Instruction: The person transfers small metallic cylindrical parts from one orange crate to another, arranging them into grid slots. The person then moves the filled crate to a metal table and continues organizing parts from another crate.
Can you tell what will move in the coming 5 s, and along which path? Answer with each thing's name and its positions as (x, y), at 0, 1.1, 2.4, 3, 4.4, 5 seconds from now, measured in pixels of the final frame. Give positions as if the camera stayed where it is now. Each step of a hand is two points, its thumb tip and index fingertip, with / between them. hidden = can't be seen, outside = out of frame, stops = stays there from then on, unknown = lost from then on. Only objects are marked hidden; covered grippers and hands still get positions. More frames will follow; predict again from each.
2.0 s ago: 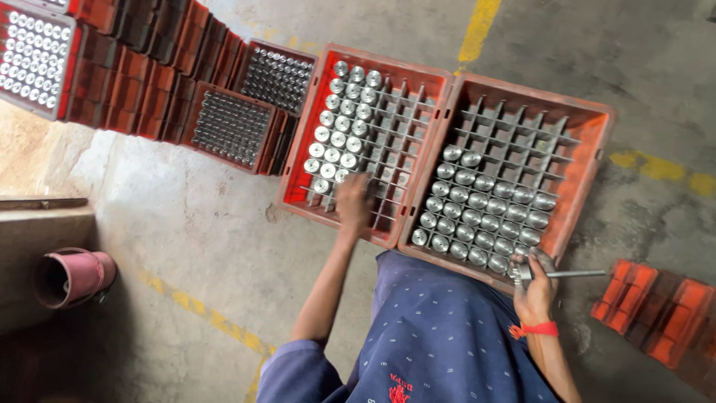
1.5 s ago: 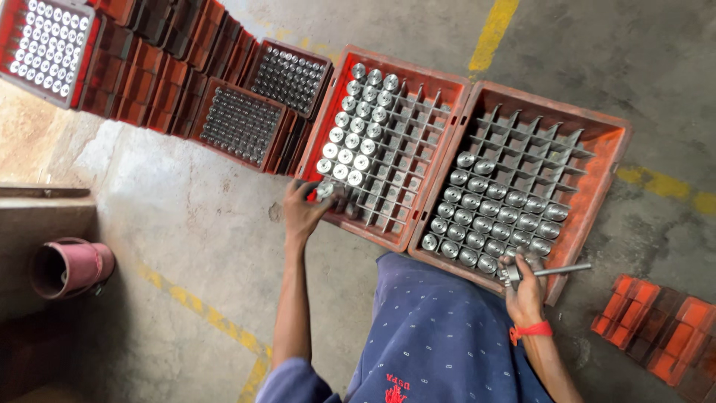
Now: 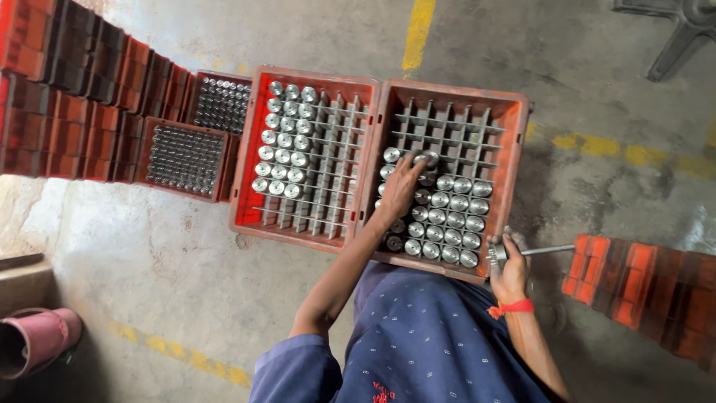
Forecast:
metal gauge tool with long shaft: (517, 253) (472, 242) (513, 254) (490, 245) (491, 246) (539, 245)
silver metal cylinder: (292, 191) (330, 198) (447, 164) stops
silver metal cylinder: (276, 187) (276, 187) (276, 187) (282, 187) (461, 256) (464, 170)
left hand: (410, 180)/(426, 157) (358, 201)/(353, 203) (422, 190)/(432, 171) (297, 188)/(280, 188) (463, 276)/(456, 260) (434, 187)/(460, 157)
right hand: (506, 237)/(507, 231) (454, 234)/(453, 227) (502, 238)/(503, 233) (480, 232)/(481, 227) (472, 231)/(472, 225) (532, 227)/(534, 222)

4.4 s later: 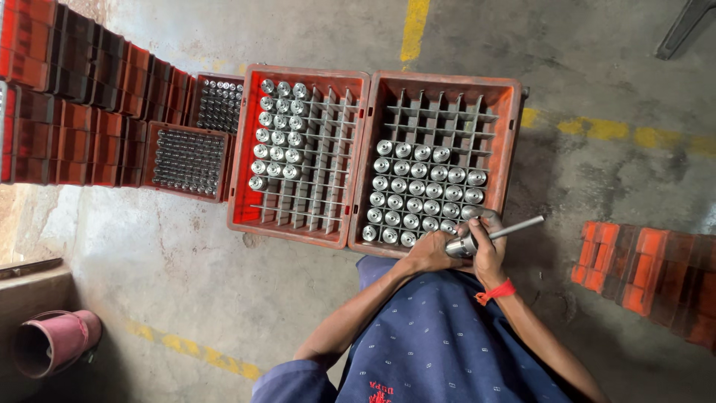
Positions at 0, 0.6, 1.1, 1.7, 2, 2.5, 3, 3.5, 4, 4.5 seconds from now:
metal gauge tool with long shaft: (490, 235) (541, 233) (520, 248) (485, 238) (469, 221) (499, 231) (552, 238) (554, 257) (550, 255) (488, 223)
silver metal cylinder: (459, 246) (458, 159) (454, 149) (454, 149) (454, 149) (454, 149) (454, 149) (462, 155) stops
silver metal cylinder: (256, 182) (256, 182) (256, 182) (262, 192) (411, 230) (463, 248) (476, 228) (480, 159) stops
left hand: (464, 266)/(457, 251) (433, 178)/(457, 147) (299, 189)/(286, 178) (287, 194)/(275, 187) (421, 241)/(417, 223) (469, 269)/(467, 254) (484, 241)/(475, 218) (467, 150)/(468, 133) (391, 169)/(383, 156) (315, 173)/(300, 160)
right hand: (471, 221)/(471, 215) (533, 215)/(535, 210) (508, 230)/(509, 226) (472, 225)/(471, 219) (450, 211)/(450, 207) (479, 221)/(478, 215) (543, 221)/(545, 215) (547, 237)/(550, 232) (544, 236)/(545, 231) (478, 210)/(478, 206)

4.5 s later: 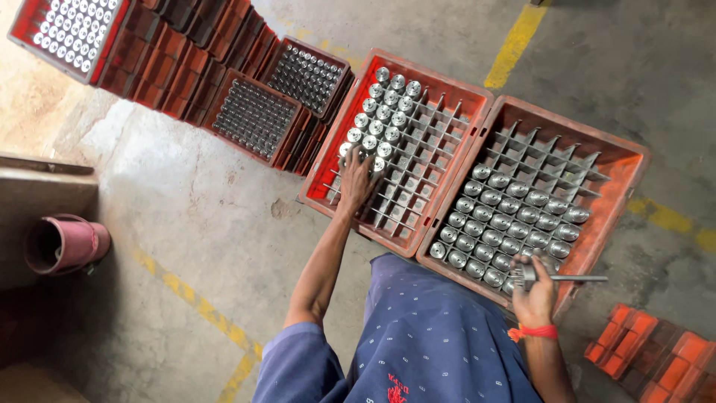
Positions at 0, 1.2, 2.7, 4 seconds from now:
metal gauge tool with long shaft: (543, 276) (553, 287) (532, 291) (609, 313)
silver metal cylinder: (377, 165) (512, 286) (489, 156) (489, 156)
silver metal cylinder: (361, 156) (361, 156) (375, 168) (502, 212)
left hand: (384, 170)/(373, 153) (505, 303)/(500, 275) (391, 183)/(384, 171) (491, 226)/(493, 198)
right hand: (536, 260)/(538, 256) (547, 269)/(548, 265) (521, 273)/(521, 268) (630, 300)/(609, 279)

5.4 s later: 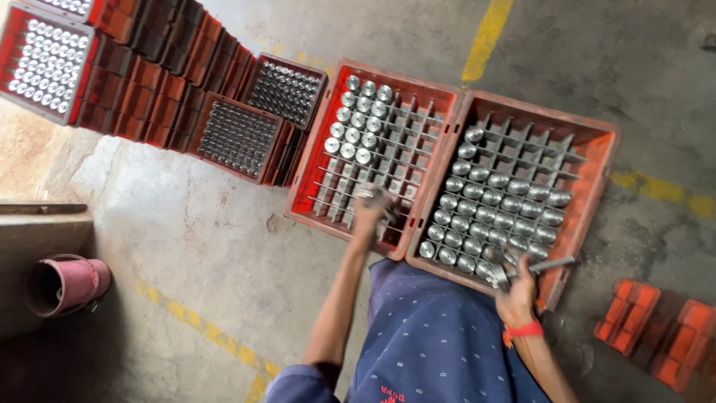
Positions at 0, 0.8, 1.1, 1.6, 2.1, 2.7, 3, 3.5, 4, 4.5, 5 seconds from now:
metal gauge tool with long shaft: (524, 269) (571, 278) (575, 297) (559, 303) (525, 286) (537, 269) (543, 276) (579, 294) (559, 299) (529, 282) (525, 261)
silver metal cylinder: (368, 196) (494, 260) (479, 127) (480, 115) stops
silver metal cylinder: (364, 156) (364, 156) (364, 156) (364, 156) (358, 164) (493, 280) (504, 287) (484, 157) stops
silver metal cylinder: (348, 150) (348, 150) (348, 150) (348, 150) (348, 150) (348, 150) (348, 150) (348, 150) (347, 149) (342, 169) (485, 271)
left hand: (388, 200)/(386, 197) (494, 276)/(487, 246) (463, 144)/(470, 112) (383, 170)/(377, 159) (373, 172)/(359, 156) (494, 298)/(495, 277) (504, 309)/(501, 287) (474, 168)/(483, 143) (362, 157)/(352, 143) (364, 178)/(352, 167) (485, 288)/(485, 264)
right hand: (530, 255)/(509, 248) (582, 264)/(557, 251) (594, 280)/(572, 269) (573, 285)/(551, 274) (533, 267)/(518, 264) (541, 251)/(515, 246) (542, 261)/(519, 259) (593, 277)/(574, 269) (570, 278)/(552, 272) (531, 263)/(519, 261) (524, 243)/(505, 242)

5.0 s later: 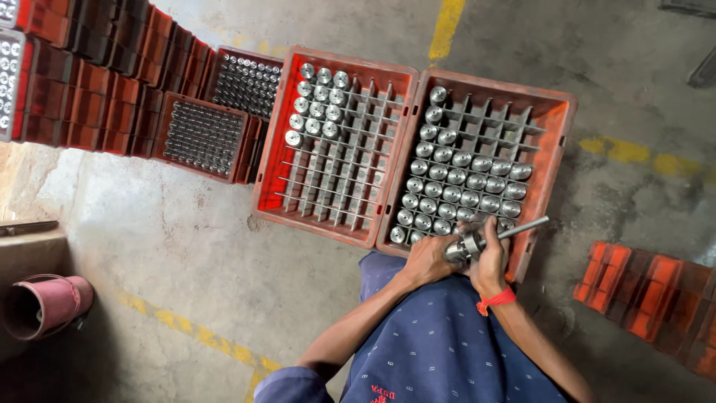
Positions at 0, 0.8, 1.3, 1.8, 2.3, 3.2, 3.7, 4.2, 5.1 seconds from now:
metal gauge tool with long shaft: (496, 236) (547, 251) (545, 262) (510, 256) (502, 234) (529, 257) (511, 254) (491, 249) (550, 248)
silver metal cylinder: (456, 251) (450, 118) stops
silver metal cylinder: (293, 138) (293, 138) (298, 140) (298, 156) (460, 246) (457, 101) stops
silver metal cylinder: (330, 130) (330, 130) (330, 130) (330, 130) (330, 130) (330, 130) (333, 130) (376, 176) (454, 175)
left hand: (460, 267)/(460, 243) (436, 129)/(455, 101) (315, 143)/(300, 129) (324, 161)/(316, 156) (464, 262)/(462, 238) (435, 133)/(438, 108) (346, 131)/(329, 115) (398, 183)/(393, 183) (459, 188)/(448, 161)
right hand: (494, 219)/(476, 219) (561, 231)/(542, 223) (560, 241)/(539, 241) (505, 236)/(494, 239) (496, 216)/(481, 213) (539, 239)/(520, 233) (513, 236)/(497, 241) (479, 236)/(474, 230) (541, 227)/(543, 221)

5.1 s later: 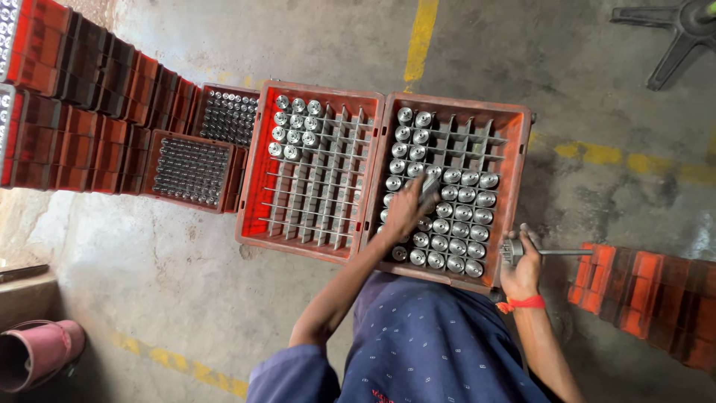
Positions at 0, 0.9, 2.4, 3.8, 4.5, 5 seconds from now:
metal gauge tool with long shaft: (530, 252) (490, 264) (558, 267) (473, 239) (536, 258) (525, 279)
silver metal cylinder: (430, 188) (437, 156) stops
silver metal cylinder: (291, 152) (298, 153) (437, 142) stops
silver metal cylinder: (275, 149) (275, 149) (275, 149) (415, 242) (433, 219) (441, 121)
left hand: (437, 200)/(425, 176) (312, 153)/(292, 144) (431, 161)/(430, 130) (423, 251)/(417, 239) (445, 231)/(430, 207) (421, 141)/(414, 126)
right hand: (519, 232)/(521, 226) (486, 248)/(475, 253) (553, 245)/(554, 240) (454, 229)/(451, 224) (525, 240)/(528, 234) (518, 260)/(517, 252)

